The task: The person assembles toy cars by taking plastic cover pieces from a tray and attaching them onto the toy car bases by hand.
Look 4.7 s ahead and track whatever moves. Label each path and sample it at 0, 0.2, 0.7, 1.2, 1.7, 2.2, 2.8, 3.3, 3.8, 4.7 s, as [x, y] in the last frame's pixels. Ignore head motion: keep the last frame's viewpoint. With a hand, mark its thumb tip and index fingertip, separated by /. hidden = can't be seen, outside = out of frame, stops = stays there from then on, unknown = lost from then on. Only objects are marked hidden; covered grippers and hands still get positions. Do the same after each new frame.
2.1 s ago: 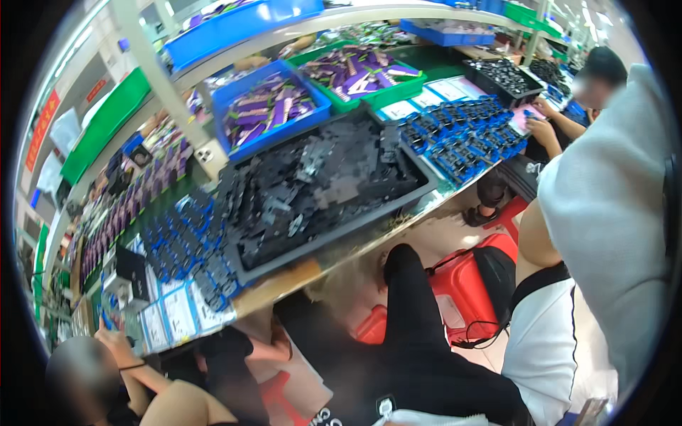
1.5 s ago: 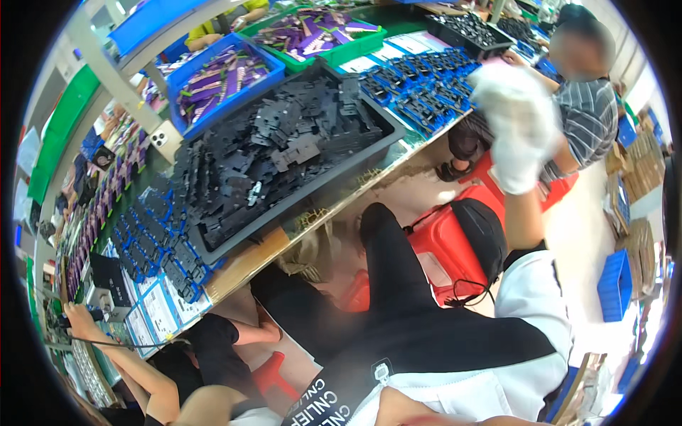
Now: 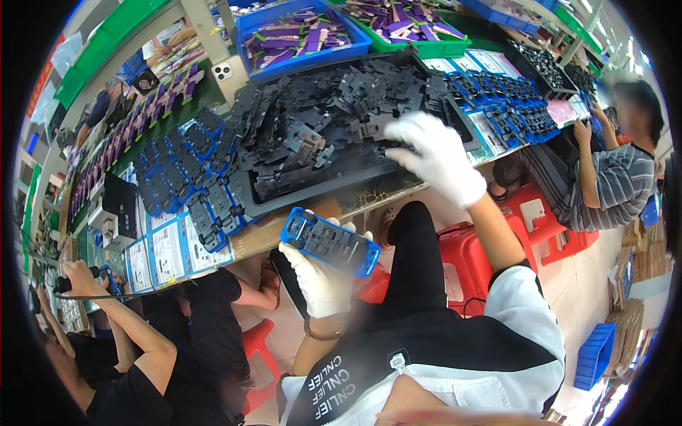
blue toy car base: [329, 242] [324, 247] [326, 248] [267, 275] [297, 303] [323, 280] [319, 274] [317, 263] [321, 267] [343, 268]
black plastic cover piece: hidden hidden [366, 166] [366, 214] [366, 238] [366, 251] [366, 250] [365, 249] [374, 246] [402, 237]
left hand: [279, 244]/[311, 214] [273, 247]/[306, 221] [276, 242]/[321, 224] [224, 277]/[255, 250] [262, 296]/[294, 284] [306, 257]/[328, 259] [304, 235]/[328, 241] [301, 223]/[324, 230] [304, 233]/[329, 238] [315, 250]/[343, 246]
right hand: [395, 162]/[392, 138] [388, 133]/[383, 114] [386, 135]/[371, 135] [399, 225]/[400, 223] [383, 243]/[386, 244] [364, 262]/[366, 263] [352, 269]/[350, 270] [351, 275]/[349, 276] [353, 275]/[351, 276] [401, 256]/[399, 251]

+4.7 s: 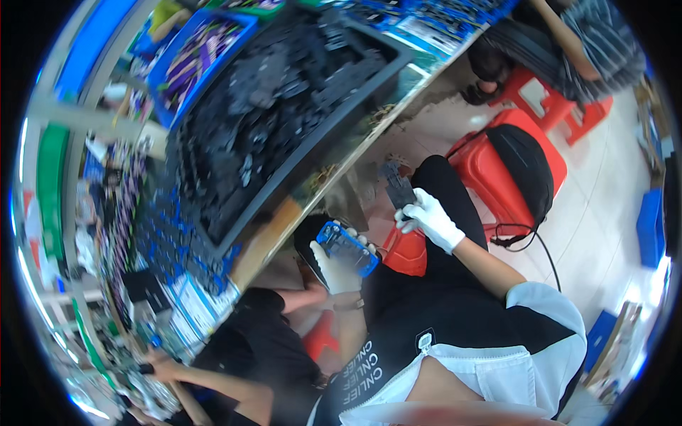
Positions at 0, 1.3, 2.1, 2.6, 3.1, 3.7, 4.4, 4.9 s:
blue toy car base: [347, 248] [312, 280] [298, 256] [297, 254] [286, 260] [293, 263] [293, 260] [262, 292]
black plastic cover piece: [399, 187] hidden [271, 215] [284, 261] [275, 267] [283, 270] [284, 269] [250, 303]
left hand: [311, 243]/[337, 226] [257, 294]/[275, 267] [245, 290]/[263, 253] [249, 292]/[270, 249] [255, 276]/[259, 257] [249, 282]/[250, 266] [255, 282]/[257, 264] [224, 311]/[225, 297]
right hand: [404, 209]/[401, 205] [239, 155]/[248, 124] [290, 251]/[249, 232] [304, 283]/[268, 267] [297, 278]/[271, 267] [297, 289]/[292, 251] [303, 275]/[292, 258] [293, 269]/[280, 257]

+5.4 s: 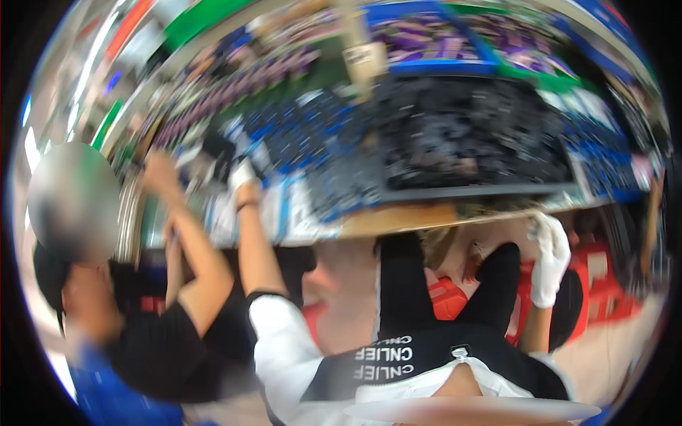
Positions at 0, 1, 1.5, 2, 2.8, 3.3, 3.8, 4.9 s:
blue toy car base: [247, 151] [240, 167] [240, 167] [240, 167] [240, 167] [240, 167] hidden hidden
blue toy car base: hidden [602, 184] [474, 222] [429, 246] [420, 241] [419, 237] [419, 242] [412, 250]
black plastic cover piece: [247, 150] [240, 166] [240, 166] [240, 166] [240, 166] [240, 166] hidden hidden
black plastic cover piece: hidden hidden hidden hidden [476, 167] [420, 239] [418, 241] [412, 250]
left hand: [237, 180]/[233, 169] [387, 205]/[396, 183] [396, 223]/[434, 197] [368, 239]/[407, 216] [370, 237]/[406, 212] [382, 239]/[408, 214] [405, 230]/[409, 211] [388, 240]/[389, 221]
right hand: [538, 223]/[532, 214] [593, 187]/[599, 185] [504, 237]/[503, 219] [522, 141]/[523, 139] [476, 183]/[480, 155] [422, 254]/[421, 222] [440, 248]/[436, 218] [443, 253]/[429, 229]

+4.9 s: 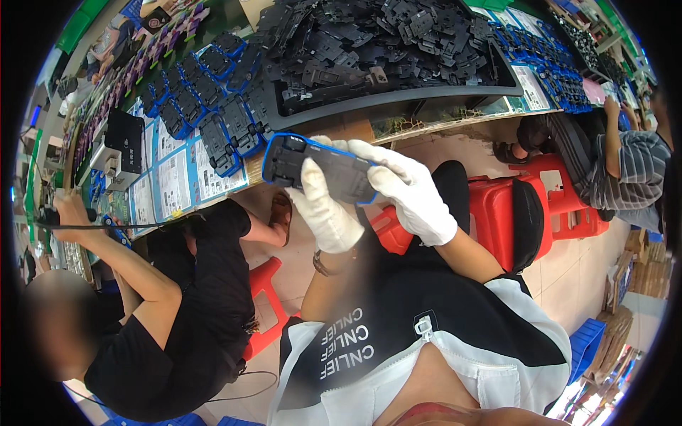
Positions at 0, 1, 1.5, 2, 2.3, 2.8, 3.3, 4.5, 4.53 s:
blue toy car base: [322, 168] [165, 159] [162, 137] hidden hidden hidden [151, 138] stops
blue toy car base: hidden hidden [561, 80] [549, 90] [570, 113] [409, 101] [338, 149] [309, 168] [308, 167]
black plastic cover piece: [322, 169] [165, 158] [162, 136] hidden hidden hidden [152, 137] stops
left hand: [302, 165]/[306, 144] [159, 159]/[158, 154] [146, 136]/[155, 140] [150, 143]/[149, 134] [299, 115]/[308, 95] [344, 111]/[380, 88] [271, 159]/[317, 122] [252, 180]/[296, 145] [252, 178]/[295, 143]
right hand: [376, 173]/[356, 147] [400, 164]/[398, 132] [536, 107]/[540, 99] [548, 103]/[553, 101] [561, 109]/[565, 110] [465, 137]/[462, 118] [490, 41]/[495, 45] [342, 44]/[367, 33] [338, 44]/[364, 35]

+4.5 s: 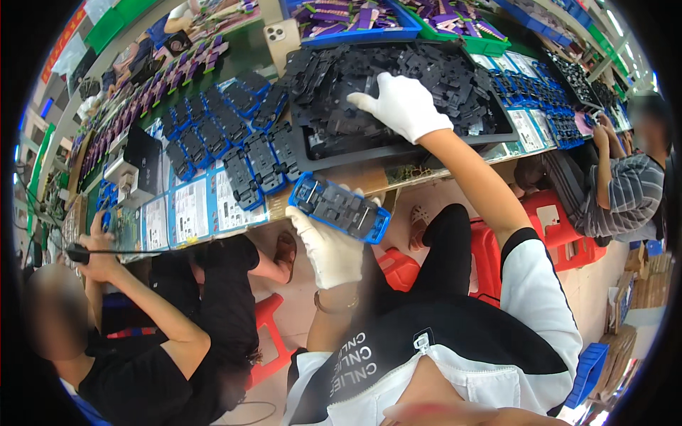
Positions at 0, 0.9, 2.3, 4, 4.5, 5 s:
blue toy car base: [339, 208] [320, 202] [319, 242] [178, 159] hidden hidden
blue toy car base: hidden hidden hidden [511, 89] [511, 89] [538, 94]
black plastic cover piece: [364, 92] [316, 200] [319, 239] [179, 158] hidden hidden
left hand: [283, 212]/[323, 184] [285, 224]/[297, 187] [307, 239]/[298, 217] [171, 155]/[172, 156] [189, 189]/[188, 181] [322, 152]/[319, 146]
right hand: [365, 95]/[387, 86] [341, 229]/[321, 193] [358, 240]/[351, 222] [530, 152]/[532, 149] [507, 109]/[513, 104] [537, 112]/[541, 110]

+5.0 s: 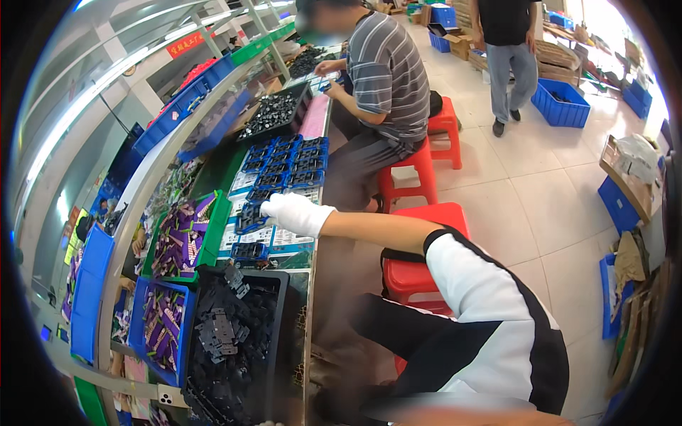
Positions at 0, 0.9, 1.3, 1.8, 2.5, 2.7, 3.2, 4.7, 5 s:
blue toy car base: [254, 216] outside outside outside outside outside outside outside outside
black plastic cover piece: hidden hidden hidden hidden [199, 418] [209, 417] [244, 394] outside outside
bunch of black plastic covers: [196, 398] [196, 398] [203, 408] [206, 375] hidden hidden hidden hidden hidden
right hand: [269, 228]/[269, 220] [208, 401]/[201, 403] [216, 421]/[202, 411] [209, 370]/[209, 369] [205, 415]/[203, 412] [233, 401]/[217, 413] [266, 380]/[242, 383] outside outside

